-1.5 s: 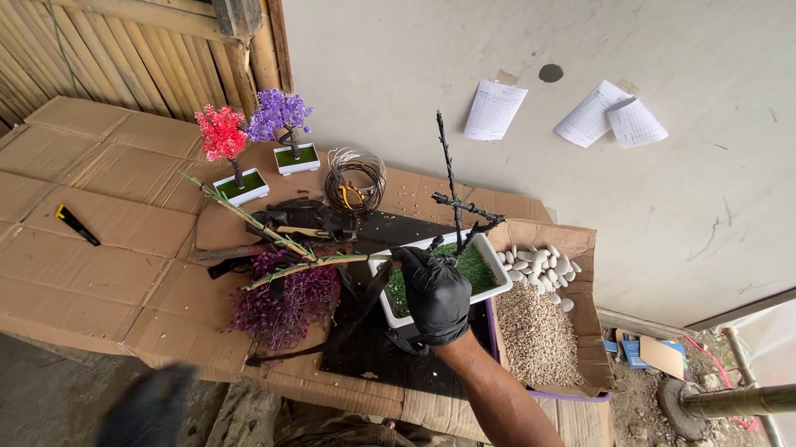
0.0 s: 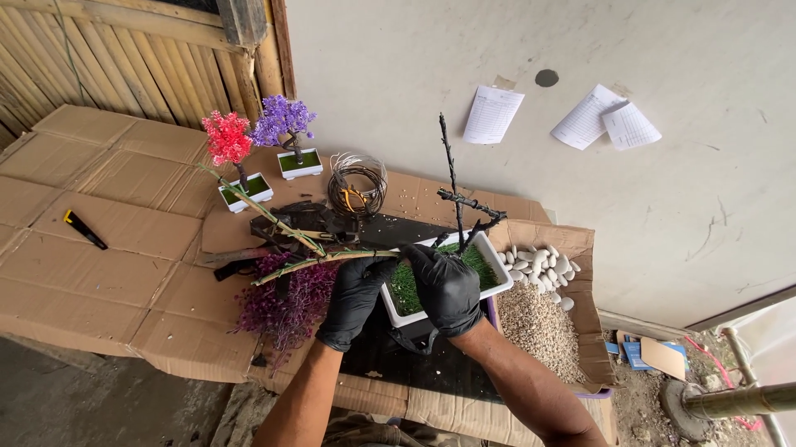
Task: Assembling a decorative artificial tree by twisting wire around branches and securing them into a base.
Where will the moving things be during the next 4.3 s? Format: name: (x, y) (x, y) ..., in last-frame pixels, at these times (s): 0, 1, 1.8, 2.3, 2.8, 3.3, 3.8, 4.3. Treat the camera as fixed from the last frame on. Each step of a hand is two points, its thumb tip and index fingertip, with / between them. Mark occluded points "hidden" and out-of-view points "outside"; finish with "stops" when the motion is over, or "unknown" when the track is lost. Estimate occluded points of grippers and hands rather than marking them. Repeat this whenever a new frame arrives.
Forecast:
long black wrapping strip: (383, 276) (389, 292) (412, 277) (414, 280) (418, 262) (393, 242) (391, 233) (406, 233)
left hand: (409, 258)/(402, 250) (393, 302)/(396, 297) (414, 259)/(410, 247) (419, 267)/(415, 252) (417, 254)/(407, 243) (404, 248)/(402, 244) (398, 236)/(393, 213) (399, 253)/(399, 241)
right hand: (412, 258)/(406, 246) (401, 277)/(393, 271) (421, 291)/(418, 286) (442, 261)/(431, 253) (438, 232)/(426, 231) (405, 214)/(413, 225) (405, 219)/(410, 221) (433, 227)/(436, 219)

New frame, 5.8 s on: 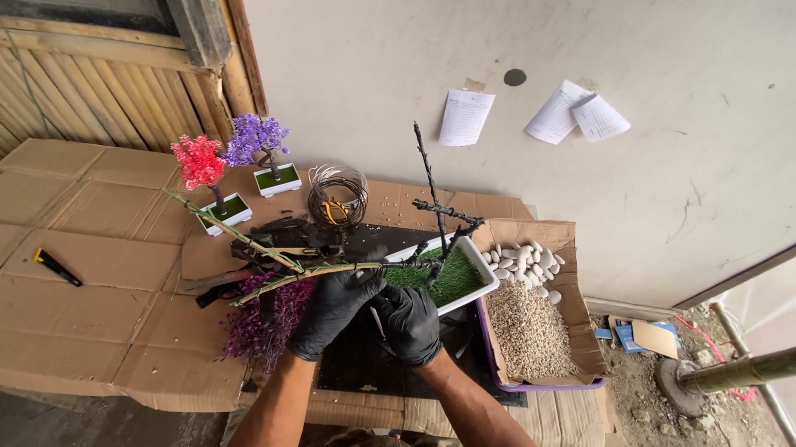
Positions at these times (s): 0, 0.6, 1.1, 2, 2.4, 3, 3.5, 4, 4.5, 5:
long black wrapping strip: (378, 313) (371, 325) (378, 310) (372, 294) (374, 297) (371, 316) (372, 314) (369, 308) (382, 292) (387, 270)
left hand: (387, 278)/(381, 257) (385, 280)/(386, 271) (376, 291)/(383, 290) (372, 307)/(377, 311) (375, 312)/(380, 316) (371, 333)/(378, 329) (370, 268)/(375, 256) (395, 273)/(389, 256) (392, 271)/(380, 259) (400, 267)/(388, 251)
right hand: (369, 291)/(369, 289) (380, 333)/(379, 325) (400, 272)/(398, 258) (389, 280)/(394, 259) (395, 271)/(385, 261) (375, 295)/(371, 283) (366, 292)/(371, 282) (358, 278)/(351, 273) (365, 253)/(369, 245) (396, 245)/(399, 238)

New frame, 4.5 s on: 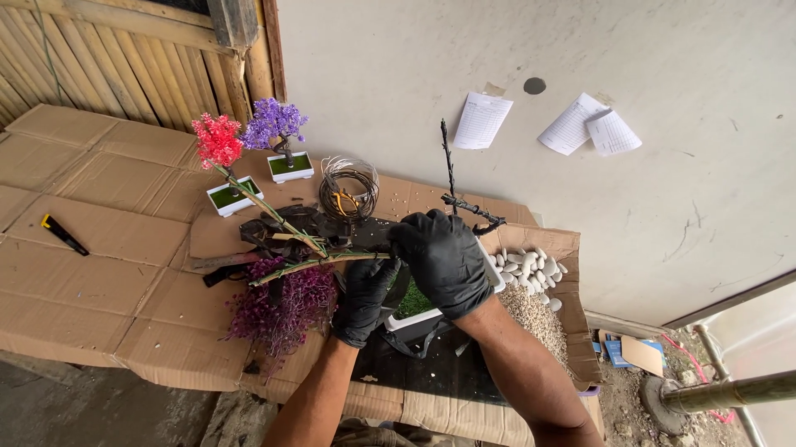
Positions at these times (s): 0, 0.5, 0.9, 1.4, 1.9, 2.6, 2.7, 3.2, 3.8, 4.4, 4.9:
long black wrapping strip: (398, 286) (406, 265) (403, 270) (401, 246) (405, 235) (363, 262) (360, 265) (363, 280) (384, 277) (332, 315) (366, 307)
left hand: (406, 267)/(393, 254) (417, 263)/(405, 246) (395, 266)/(397, 240) (412, 251)/(413, 241) (404, 231)/(403, 232) (375, 242)/(375, 247) (365, 254)/(365, 259) (219, 279)/(167, 265) (376, 270)/(382, 253) (306, 339)/(300, 352) (237, 384)/(236, 352)
right hand: (390, 245)/(394, 238) (419, 240)/(423, 234) (415, 238)/(417, 226) (412, 234)/(413, 222) (437, 259)/(435, 254) (403, 256)/(402, 243) (402, 257)/(399, 247) (409, 258)/(397, 248) (410, 262)/(396, 250) (411, 264)/(400, 251) (404, 267)/(400, 256)

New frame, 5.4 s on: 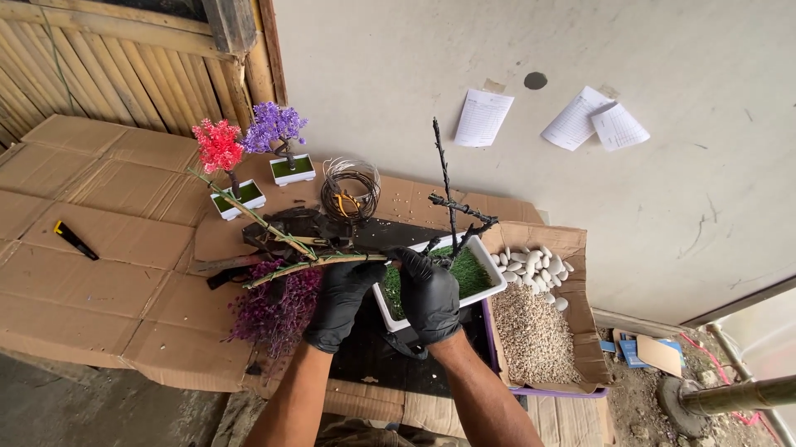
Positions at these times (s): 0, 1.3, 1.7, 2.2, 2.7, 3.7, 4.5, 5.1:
long black wrapping strip: (386, 271) (378, 292) (397, 276) (373, 257) (372, 236) (366, 304) (375, 345) (402, 268)
left hand: (391, 264)/(384, 244) (366, 299)/(370, 295) (392, 260)/(388, 247) (383, 239)/(385, 217) (369, 224)/(383, 214) (359, 322)/(368, 342) (369, 380)/(373, 436) (391, 266)/(384, 242)
right hand: (396, 265)/(394, 253) (384, 275)/(375, 268) (393, 239)/(389, 229) (379, 209)/(380, 202) (390, 215)/(381, 197) (405, 272)/(393, 249) (382, 280)/(380, 277) (394, 251)/(391, 239)

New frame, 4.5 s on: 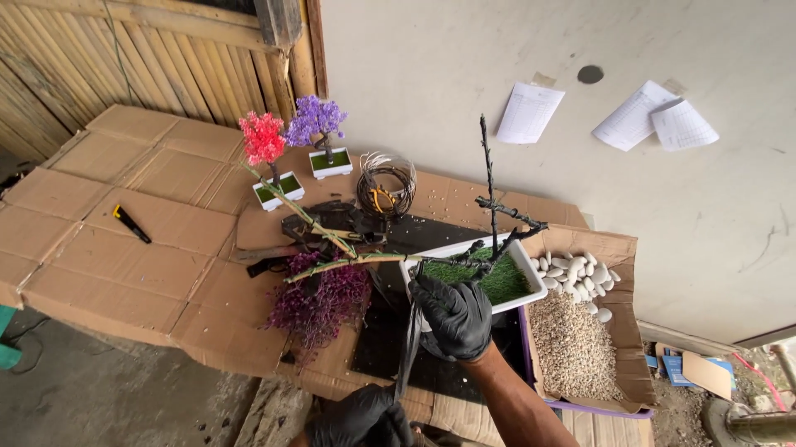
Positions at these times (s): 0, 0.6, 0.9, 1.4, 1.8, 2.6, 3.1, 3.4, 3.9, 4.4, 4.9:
long black wrapping strip: (409, 344) (442, 269) (428, 243) (413, 234) (424, 265) (400, 332) (411, 267) (411, 240) (404, 221) (405, 270) (416, 315)
left hand: (400, 377)/(401, 433) (429, 265)/(422, 239) (417, 247)/(421, 224) (405, 211)/(427, 199) (408, 247)/(423, 256) (371, 352)/(374, 387) (400, 250)/(402, 232) (405, 242)/(408, 231) (409, 237)/(411, 237) (410, 265)/(412, 274) (413, 334)/(414, 343)
right hand: (420, 279)/(419, 276) (434, 251)/(432, 239) (428, 228)/(428, 217) (413, 207)/(417, 194) (447, 253)/(441, 229) (410, 302)/(415, 289) (418, 265)/(421, 266) (409, 223)/(404, 218) (404, 198)/(403, 191) (442, 257)/(438, 241) (418, 277)/(427, 266)

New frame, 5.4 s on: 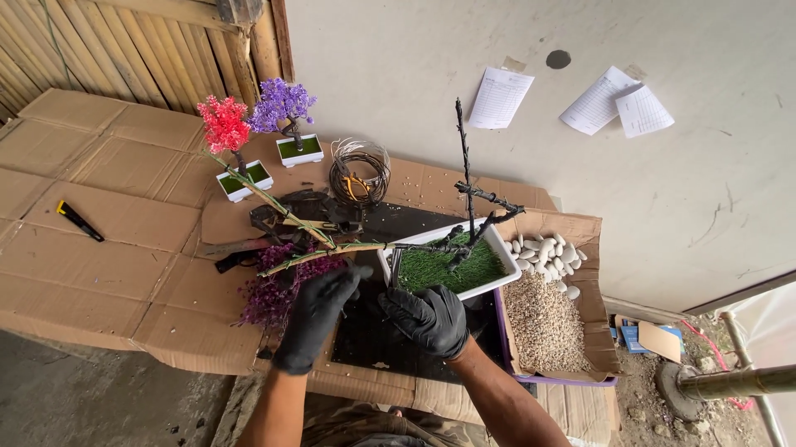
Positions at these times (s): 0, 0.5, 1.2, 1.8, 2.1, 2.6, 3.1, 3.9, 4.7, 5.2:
long black wrapping strip: (391, 287) (394, 291) (396, 280) (384, 314) (376, 277) (390, 270) (382, 224) (372, 226) (383, 251) (384, 250)
left hand: (361, 273)/(369, 271) (395, 255)/(386, 246) (392, 288)/(395, 295) (365, 346)/(365, 334) (373, 256)/(381, 235) (391, 254)/(393, 235) (416, 239)/(405, 226) (412, 246)/(397, 227) (388, 265)/(383, 255) (387, 268)/(385, 253)
right hand: (396, 320)/(397, 299) (397, 336)/(397, 318) (413, 289)/(409, 281) (397, 288)/(390, 273) (402, 297)/(391, 288) (414, 291)/(399, 285) (392, 208)/(389, 198) (372, 211)/(371, 203) (434, 254)/(439, 232) (439, 245)/(438, 239)

